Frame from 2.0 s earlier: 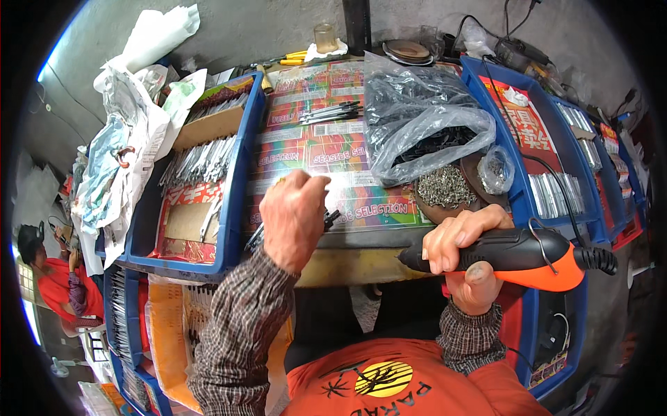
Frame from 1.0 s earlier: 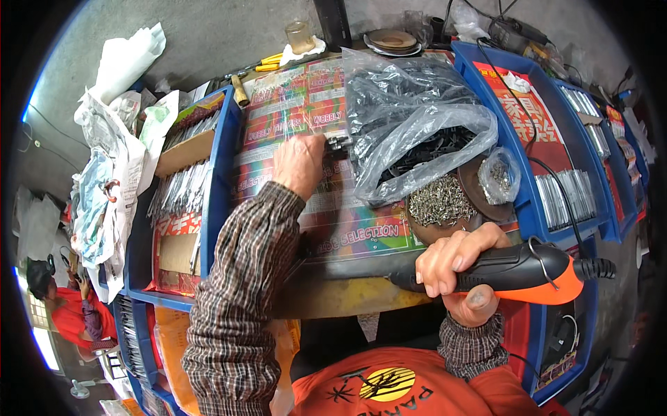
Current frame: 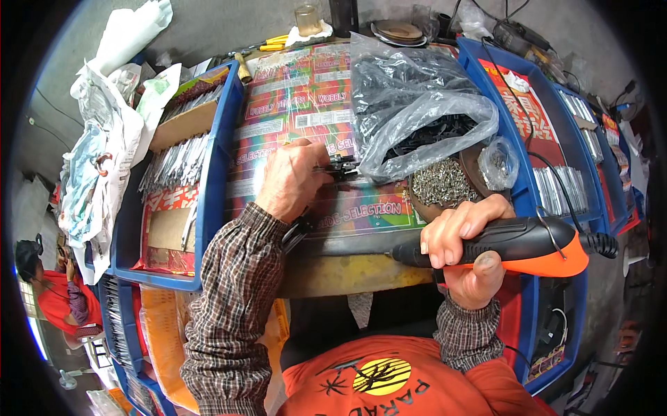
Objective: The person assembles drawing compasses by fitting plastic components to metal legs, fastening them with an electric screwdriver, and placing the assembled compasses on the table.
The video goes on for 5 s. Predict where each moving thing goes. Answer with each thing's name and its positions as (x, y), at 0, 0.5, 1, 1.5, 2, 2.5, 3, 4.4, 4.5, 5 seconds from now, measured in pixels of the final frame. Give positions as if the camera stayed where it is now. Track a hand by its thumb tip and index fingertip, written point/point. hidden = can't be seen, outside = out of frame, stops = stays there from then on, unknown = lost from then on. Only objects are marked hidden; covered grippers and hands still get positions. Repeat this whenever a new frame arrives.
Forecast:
black and orange electric screwdriver: (495, 244) (488, 235) (484, 221) (491, 237) (488, 257) (490, 264) (489, 264) (494, 266) (495, 267) (496, 284)
silver compass with black head: hidden (322, 173) (327, 227) (350, 260) (360, 259) (362, 258) (359, 259) stops
left hand: (323, 177)/(321, 163) (334, 184)/(328, 168) (333, 229)/(330, 222) (361, 261)/(361, 248) (365, 262)/(366, 255) (366, 262)/(366, 254) (363, 263)/(372, 248) (361, 267)/(373, 250) (361, 268)/(373, 250) (360, 264)/(363, 252)
right hand: (488, 264)/(473, 225) (476, 244)/(474, 206) (475, 217)/(472, 188) (523, 239)/(497, 203) (552, 277)/(509, 225) (549, 291)/(508, 233) (546, 288)/(505, 234) (551, 289)/(514, 236) (552, 289)/(513, 237) (547, 315)/(514, 254)

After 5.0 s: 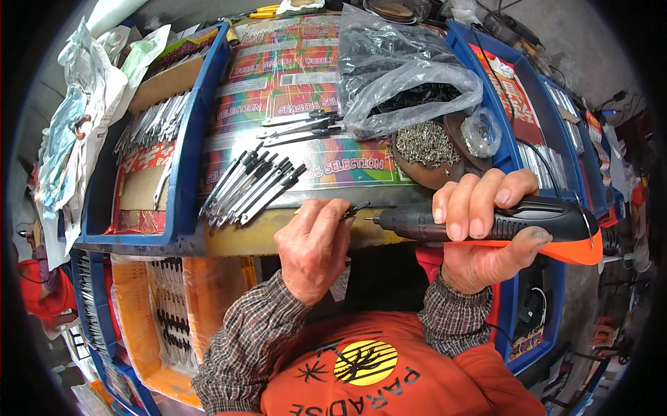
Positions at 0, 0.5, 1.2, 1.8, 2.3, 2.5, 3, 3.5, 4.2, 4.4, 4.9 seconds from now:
black and orange electric screwdriver: (492, 224) (476, 255) (445, 280) (427, 276) (425, 278) (422, 278) (398, 282) (397, 278) (394, 289) (395, 288) (376, 289)
silver compass with black head: (340, 218) (316, 258) (332, 263) (335, 255) stops
left hand: (341, 220)/(345, 206) (319, 259)/(320, 250) (337, 259)/(339, 256) (340, 254)/(340, 256) stops
right hand: (549, 253)/(507, 193) (500, 295)/(480, 222) (476, 326)/(437, 243) (450, 325)/(419, 244) (454, 332)/(420, 250) (452, 332)/(418, 249) (390, 331)/(376, 244) (403, 330)/(379, 239) (401, 355)/(374, 252) (407, 357)/(377, 252) (376, 358)/(359, 256)

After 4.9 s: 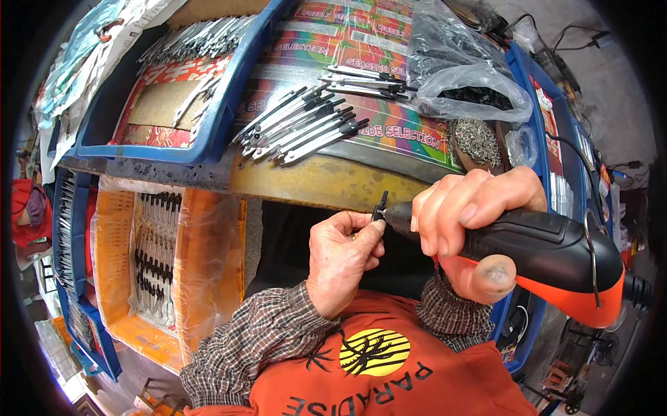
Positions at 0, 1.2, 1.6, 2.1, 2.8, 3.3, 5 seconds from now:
black and orange electric screwdriver: (504, 244) (511, 254) (549, 270) (554, 248) (554, 236) (555, 226) (532, 186)
silver compass with black head: (375, 222) (373, 220) (353, 214) (339, 148) (355, 139) hidden (338, 147)
silver compass with black head: hidden hidden hidden hidden hidden (392, 97) (377, 167)
left hand: (379, 220)/(379, 226) (381, 217)/(378, 223) (355, 221)/(349, 213) (326, 154)/(339, 138) (342, 136)/(355, 124) (386, 94)/(393, 83) (380, 171)/(389, 157)
right hand: (500, 317)/(478, 212) (441, 290)/(460, 207) (530, 313)/(525, 234) (532, 262)/(523, 209) (535, 247)/(527, 201) (539, 236)/(528, 194) (529, 176)/(525, 155)

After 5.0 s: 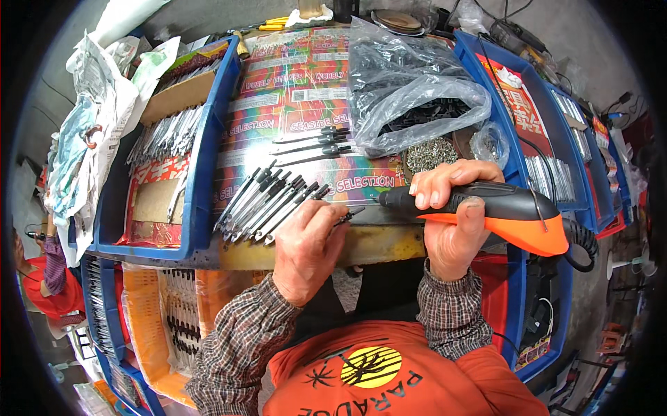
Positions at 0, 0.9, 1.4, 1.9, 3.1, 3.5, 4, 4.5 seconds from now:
black and orange electric screwdriver: (475, 208) (475, 225) (481, 225) (457, 159) (476, 228) (477, 230) (481, 232) (482, 231)
silver compass with black head: (333, 223) (345, 233) stops
left hand: (339, 224)/(341, 211) (349, 241)/(351, 234) (344, 241)/(356, 221) (344, 247)/(354, 224) (344, 241)/(349, 230) (344, 239)/(350, 223) (343, 242)/(353, 224) (346, 248)/(355, 232)
right hand: (463, 203)/(465, 174) (533, 241)/(484, 191) (534, 240)/(487, 193) (425, 144)/(442, 122) (533, 260)/(483, 192) (529, 267)/(483, 196) (535, 266)/(490, 196) (538, 264)/(492, 198)

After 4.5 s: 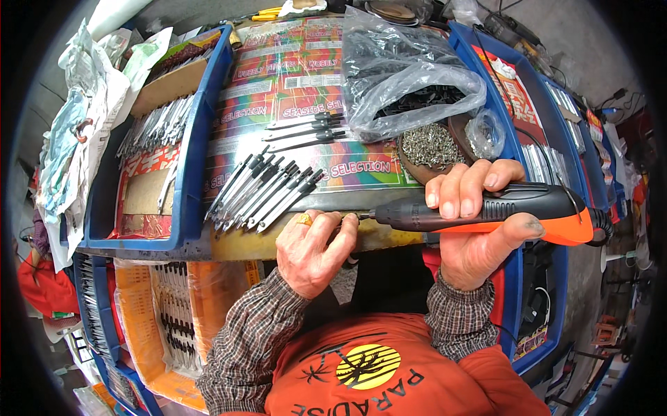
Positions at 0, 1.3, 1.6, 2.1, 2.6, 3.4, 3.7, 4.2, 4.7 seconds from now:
black and orange electric screwdriver: (485, 212) (482, 244) (470, 256) (447, 275) (434, 279) (394, 280) (405, 279) (412, 281) (400, 282)
silver compass with black head: (340, 219) (333, 252) (324, 266) (337, 264) (340, 260) stops
left hand: (341, 236)/(351, 220) (340, 253)/(339, 235) (328, 269)/(329, 259) (342, 261)/(345, 258) (345, 257)/(346, 259) stops
right hand: (543, 244)/(493, 179) (508, 281)/(486, 207) (515, 315)/(465, 225) (485, 344)/(438, 241) (466, 351)/(421, 248) (402, 364)/(374, 252) (412, 359)/(384, 246) (449, 368)/(390, 244) (431, 375)/(379, 255)

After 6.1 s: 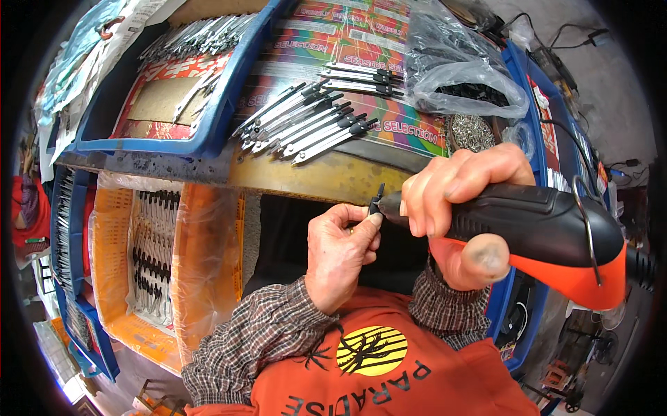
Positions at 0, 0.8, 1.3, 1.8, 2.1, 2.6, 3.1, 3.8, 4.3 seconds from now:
black and orange electric screwdriver: (502, 227) (536, 250) (549, 243) (551, 229) (550, 220) (552, 198) (533, 158) (530, 151) (540, 165)
silver compass with black head: (371, 216) (358, 229) (345, 209) (331, 142) (340, 139) hidden hidden hidden hidden
silver compass with black head: hidden hidden hidden hidden hidden hidden (388, 69) (383, 147) (392, 164)
left hand: (379, 215)/(375, 218) (369, 236)/(367, 219) (346, 215)/(345, 208) (314, 147)/(324, 133) (330, 132)/(338, 117) (366, 100)/(366, 90) (386, 78)/(392, 65) (394, 154)/(399, 140) (390, 171)/(404, 159)
right hand: (476, 277)/(468, 175) (544, 322)/(523, 215) (537, 272)/(523, 199) (536, 249)/(524, 194) (533, 234)/(522, 185) (543, 189)/(531, 158) (503, 128)/(525, 118) (504, 124)/(523, 116) (549, 158)/(540, 135)

